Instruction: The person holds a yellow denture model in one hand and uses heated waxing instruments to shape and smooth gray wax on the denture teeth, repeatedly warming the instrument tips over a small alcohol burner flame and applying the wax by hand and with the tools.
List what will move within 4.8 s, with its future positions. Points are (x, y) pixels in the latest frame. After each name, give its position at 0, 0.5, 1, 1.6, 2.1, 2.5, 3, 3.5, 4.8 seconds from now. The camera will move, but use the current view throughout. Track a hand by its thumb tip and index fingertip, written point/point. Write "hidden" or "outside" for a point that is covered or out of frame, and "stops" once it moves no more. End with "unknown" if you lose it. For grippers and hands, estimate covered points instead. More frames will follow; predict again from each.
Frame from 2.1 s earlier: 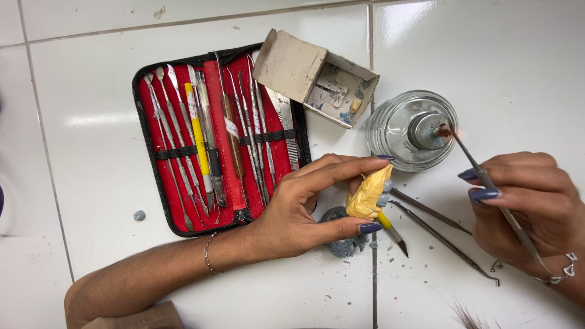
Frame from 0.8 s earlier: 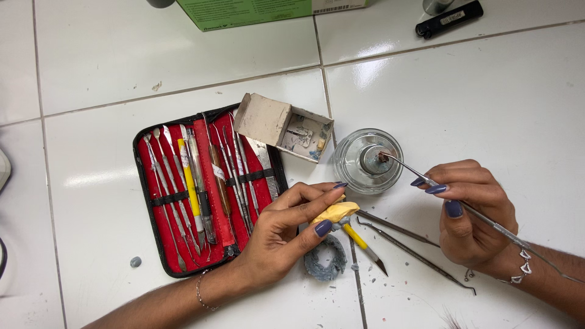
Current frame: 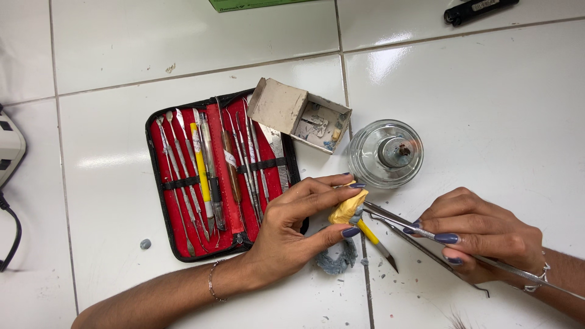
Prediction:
yellow denture model with gray wax teeth: (349, 207) (350, 208) (351, 208) (351, 208) (350, 209) (351, 210) (350, 209) (347, 201) (329, 217)
double-ended steel waxing instrument: (471, 254) (471, 253) (472, 255) (472, 256) (471, 258) (472, 258) (471, 260) (488, 252) (469, 231)
left hand: (348, 233)/(354, 193) (349, 235)/(356, 196) (349, 235)/(358, 198) (350, 236)/(358, 198) (351, 237)/(358, 198) (352, 238)/(359, 198) (351, 238)/(358, 199) (343, 225)/(348, 179) (300, 185)/(341, 195)
right hand: (435, 248)/(437, 242) (437, 248)/(440, 241) (437, 253)/(441, 244) (440, 253)/(439, 243) (440, 258)/(443, 246) (439, 258)/(437, 249) (439, 260)/(439, 250) (469, 251)/(485, 236) (447, 225)/(462, 212)

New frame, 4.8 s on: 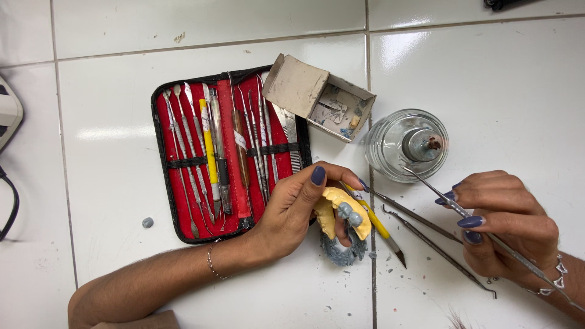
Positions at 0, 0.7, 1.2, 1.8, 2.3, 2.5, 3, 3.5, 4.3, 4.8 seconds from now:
yellow denture model with gray wax teeth: (342, 210) (364, 185) (339, 190) (337, 197) (314, 195) (318, 197) (325, 197) (330, 196) (330, 197) (322, 191)
double-ended steel waxing instrument: (489, 234) (490, 226) (490, 223) (518, 223) (520, 206) (511, 209) (508, 209) (508, 210) (512, 213) (491, 226)
left hand: (314, 175)/(355, 188) (333, 188)/(364, 155) (310, 164)/(356, 185) (315, 163)/(359, 190) (290, 169)/(329, 193) (299, 171)/(336, 192) (307, 167)/(344, 191) (313, 164)/(349, 183) (313, 161)/(344, 176) (306, 160)/(334, 168)
right hand: (464, 226)/(483, 214) (468, 217)/(484, 206) (468, 217)/(486, 204) (518, 222)/(509, 203) (520, 210)/(517, 191) (511, 212)/(506, 193) (507, 214)/(503, 197) (506, 217)/(504, 197) (511, 218)/(507, 200) (492, 229)/(484, 215)

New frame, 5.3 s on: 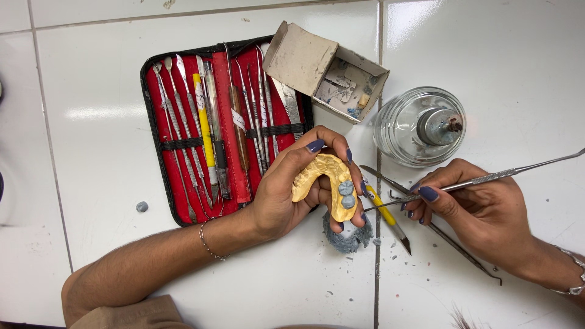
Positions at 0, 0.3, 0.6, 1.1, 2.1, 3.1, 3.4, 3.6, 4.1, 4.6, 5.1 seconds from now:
yellow denture model with gray wax teeth: (329, 178) (330, 178) (330, 178) (333, 174) (315, 181) (319, 181) (320, 181) (321, 180) (323, 180) (335, 186) (339, 185)
double-ended steel waxing instrument: (471, 183) (472, 184) (469, 185) (491, 185) (424, 223) (575, 157) (575, 147) (572, 140) (580, 146) (574, 182) (564, 178)
left hand: (314, 148)/(343, 155) (312, 143)/(343, 156) (312, 144)/(345, 155) (312, 141)/(343, 150) (296, 143)/(320, 159) (302, 148)/(321, 157) (306, 150)/(321, 158) (305, 150)/(323, 156) (309, 149)/(325, 157) (329, 164)/(335, 157) (337, 168)/(346, 156)
right hand: (432, 197)/(421, 193) (428, 198)/(417, 193) (424, 199)/(414, 193) (470, 187)/(453, 187) (427, 261)/(417, 219) (555, 176)/(541, 119) (535, 168)/(566, 97) (529, 166)/(575, 98) (538, 174)/(526, 162) (548, 216)/(545, 199) (549, 187)/(555, 168)

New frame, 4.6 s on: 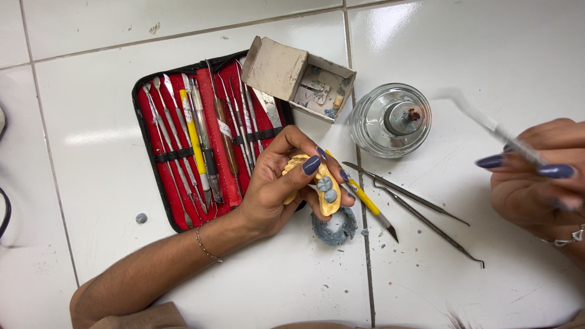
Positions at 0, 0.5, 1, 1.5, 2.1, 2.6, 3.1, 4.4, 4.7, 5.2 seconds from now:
yellow denture model with gray wax teeth: (316, 181) (320, 180) (319, 172) (317, 169) (336, 144) (339, 152) (336, 144) (338, 143) (338, 143) (350, 169)
double-ended steel waxing instrument: (535, 158) (525, 155) (518, 169) (514, 167) (516, 165) (514, 165) (465, 192) (478, 188) (500, 192) (453, 182)
left hand: (309, 161)/(314, 154) (316, 163)/(325, 153) (324, 178)/(317, 149) (321, 182)/(328, 150) (332, 189)/(328, 113) (326, 198)/(329, 123) (314, 186)/(328, 115) (314, 187)/(325, 109) (316, 188)/(323, 111) (345, 223)/(331, 147)
right hand: (515, 192)/(512, 177) (513, 165)/(517, 147) (492, 158)/(507, 156) (488, 159)/(502, 154) (497, 164)/(505, 150) (493, 166)/(508, 149) (420, 211)/(417, 204) (462, 184)/(456, 176) (501, 197)/(490, 184) (407, 202)/(396, 197)

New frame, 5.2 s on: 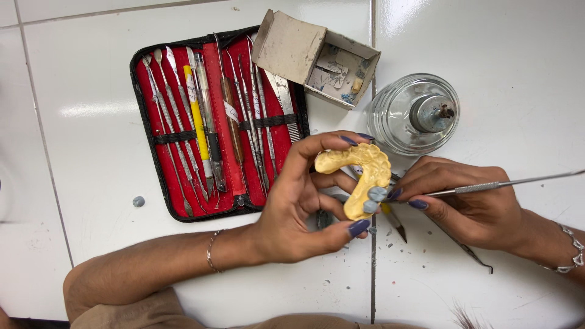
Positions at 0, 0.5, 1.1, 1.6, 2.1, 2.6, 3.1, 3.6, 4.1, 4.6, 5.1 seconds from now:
yellow denture model with gray wax teeth: (364, 169) (359, 160) (361, 157) (361, 156) (361, 153) (362, 144) (385, 166) (395, 176) (399, 177) stops
double-ended steel waxing instrument: (471, 188) (460, 184) (455, 183) (506, 194) (544, 169) (543, 165) (521, 224) (519, 242) (511, 246) (514, 250) (514, 252)
left hand: (354, 226)/(344, 143) (359, 214)/(338, 142) (368, 209)/(344, 134) (367, 205)/(345, 134) (374, 207)/(337, 136) (361, 204)/(328, 123) (356, 215)/(363, 132) (361, 221)/(377, 149) (367, 223)/(380, 151) stops
right hand: (419, 205)/(407, 198) (415, 201)/(400, 192) (412, 202)/(396, 195) (499, 188)/(473, 187) (540, 176)/(531, 150) (534, 171)/(533, 151) (481, 225)/(500, 208) (487, 227)/(492, 219) (489, 240)/(493, 222) (493, 243)/(481, 227) (490, 239)/(472, 240)

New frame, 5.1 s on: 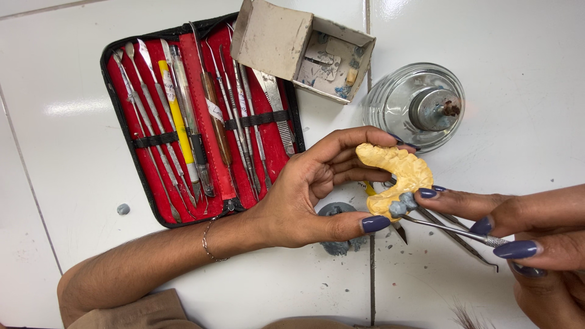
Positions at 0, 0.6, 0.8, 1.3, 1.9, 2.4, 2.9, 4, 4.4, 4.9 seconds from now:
yellow denture model with gray wax teeth: (403, 173) (404, 174) (403, 173) (387, 153) (377, 147) (376, 156) (388, 168) (383, 169) (387, 172) (392, 178)
double-ended steel waxing instrument: (523, 250) (525, 249) (558, 195) (557, 140) (549, 155) (474, 187) (467, 191) (553, 137) (554, 166) (519, 255)
left hand: (371, 225)/(380, 145) (369, 225)/(380, 146) (368, 225)/(378, 146) (354, 211)/(353, 119) (347, 204)/(343, 113) (352, 217)/(345, 120) (382, 234)/(354, 148) (368, 229)/(350, 138) (367, 225)/(355, 141) (375, 232)/(365, 150)
right hand: (497, 237)/(477, 238) (505, 239)/(483, 241) (564, 218)/(537, 214) (541, 156)/(541, 151) (525, 180)/(515, 168) (422, 207)/(410, 197) (410, 213)/(402, 202) (556, 161)/(537, 141) (528, 178)/(508, 172) (503, 242)/(486, 242)

